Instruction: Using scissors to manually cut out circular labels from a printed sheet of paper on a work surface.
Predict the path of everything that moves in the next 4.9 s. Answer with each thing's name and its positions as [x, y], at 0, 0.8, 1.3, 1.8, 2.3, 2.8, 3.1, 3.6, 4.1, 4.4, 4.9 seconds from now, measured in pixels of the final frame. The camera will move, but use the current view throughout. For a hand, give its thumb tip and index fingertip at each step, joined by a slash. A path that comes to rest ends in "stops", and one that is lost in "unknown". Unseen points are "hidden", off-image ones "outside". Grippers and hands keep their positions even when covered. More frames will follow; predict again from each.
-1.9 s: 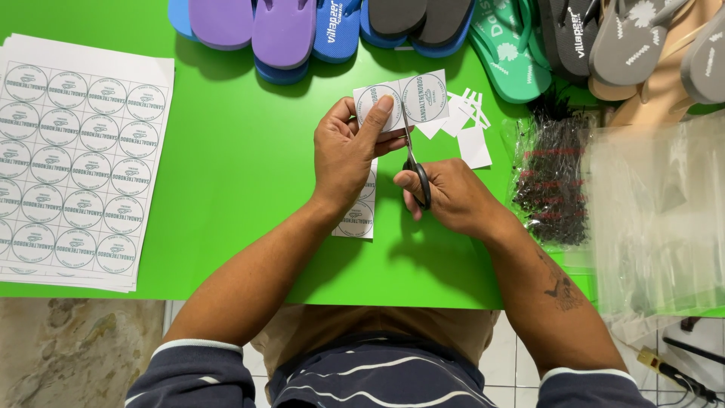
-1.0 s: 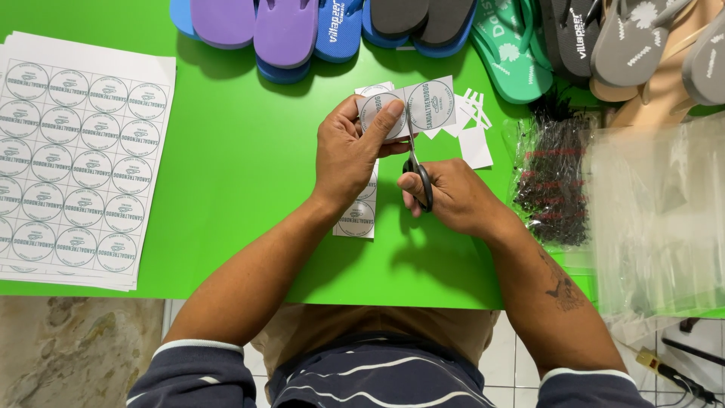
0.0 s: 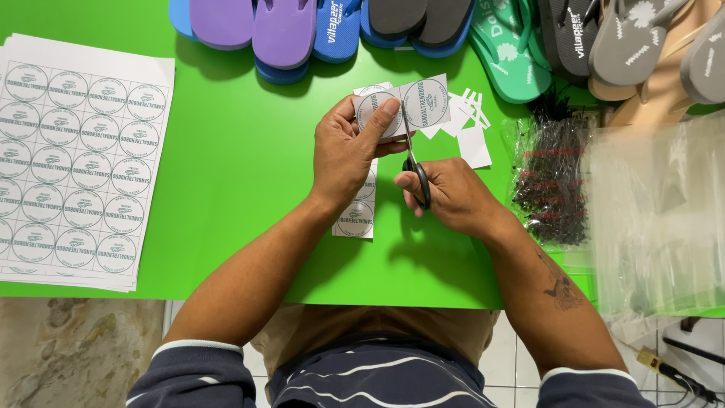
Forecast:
short printed label paper: [402, 108] [407, 111] [406, 111] [405, 110] [414, 120] [411, 117] [411, 117] [410, 116] [406, 124] [404, 124] [399, 126]
left hand: [397, 98]/[387, 112] [398, 99]/[390, 111] [396, 98]/[389, 110] [395, 97]/[388, 109] [402, 106]/[397, 114] [401, 105]/[395, 115] [401, 105]/[395, 115] [402, 102]/[396, 115] [382, 90]/[411, 92] [418, 122]/[408, 93] [420, 126]/[404, 94]

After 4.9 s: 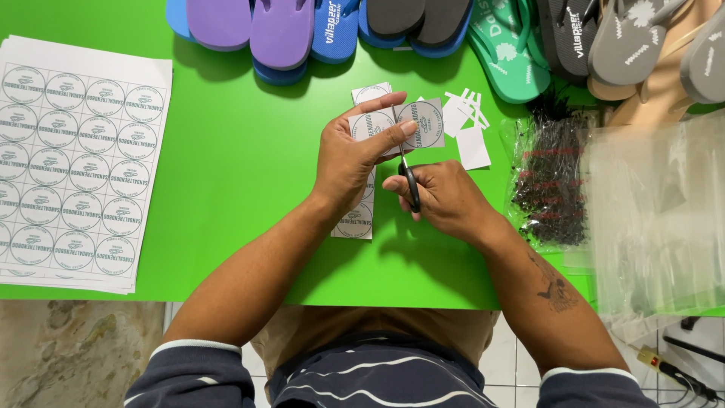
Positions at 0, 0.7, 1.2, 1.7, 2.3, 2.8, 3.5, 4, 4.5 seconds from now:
black-handled scissors: [404, 163] [497, 130] [523, 126] [485, 134] [481, 137] [514, 137] [515, 132] [508, 130] [496, 129]
short printed label paper: [397, 127] [359, 130] [378, 132] hidden hidden hidden hidden hidden hidden
square label with round logo: hidden [407, 114] [430, 119] [398, 137] [403, 140] [430, 113] [428, 133] [383, 94] [380, 102]
left hand: [418, 127]/[402, 95] [398, 112]/[382, 100] [376, 101]/[387, 96] [392, 135]/[403, 101] [397, 139]/[413, 93] [380, 100]/[375, 87] [408, 145]/[405, 144] [362, 96]/[355, 105] [362, 99]/[353, 107]
right hand: [385, 178]/[407, 213] [429, 134]/[448, 122] [448, 122]/[476, 109] [413, 135]/[442, 122] [410, 140]/[443, 124] [447, 123]/[484, 116] [449, 116]/[482, 112] [443, 125]/[473, 115] [430, 131]/[456, 120]

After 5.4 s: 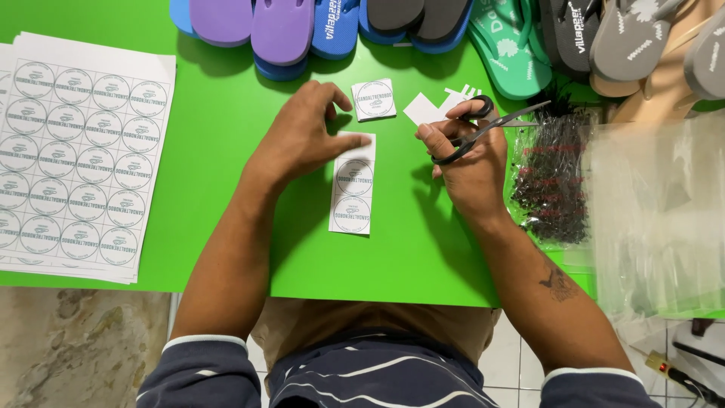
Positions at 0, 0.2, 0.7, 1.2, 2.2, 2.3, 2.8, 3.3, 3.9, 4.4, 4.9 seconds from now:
black-handled scissors: [485, 127] [484, 128] [457, 135] [523, 116] [493, 115] [460, 121] [413, 167] [416, 163] stops
two-label strip with blank end: [353, 184] [355, 194] [366, 204] [408, 113] [370, 84] [356, 77] [363, 88] [378, 94] [381, 94] stops
left hand: [362, 146]/[343, 114] [355, 190]/[352, 141] [374, 178]/[377, 153] [394, 118]/[383, 103] [399, 88]/[398, 113] [388, 88]/[388, 105] [393, 98]/[403, 124] [404, 114]/[407, 121] stops
right hand: [422, 124]/[452, 115] [422, 124]/[452, 115] [392, 150]/[426, 125] [465, 105]/[496, 101] [460, 113]/[446, 118] [442, 121]/[418, 141] [401, 171]/[401, 201] [401, 161]/[403, 200] stops

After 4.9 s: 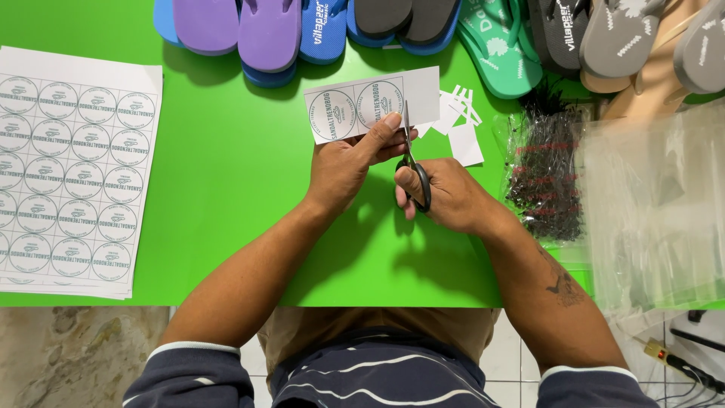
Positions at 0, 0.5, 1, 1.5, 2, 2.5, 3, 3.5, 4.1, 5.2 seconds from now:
left hand: [400, 121]/[400, 123] [399, 115]/[399, 118] [401, 112]/[400, 117] [399, 114]/[401, 120] [400, 110]/[401, 115] [389, 109]/[380, 102] [396, 113]/[386, 108] [393, 110]/[384, 103] [394, 113]/[383, 104] [399, 114]/[389, 104]

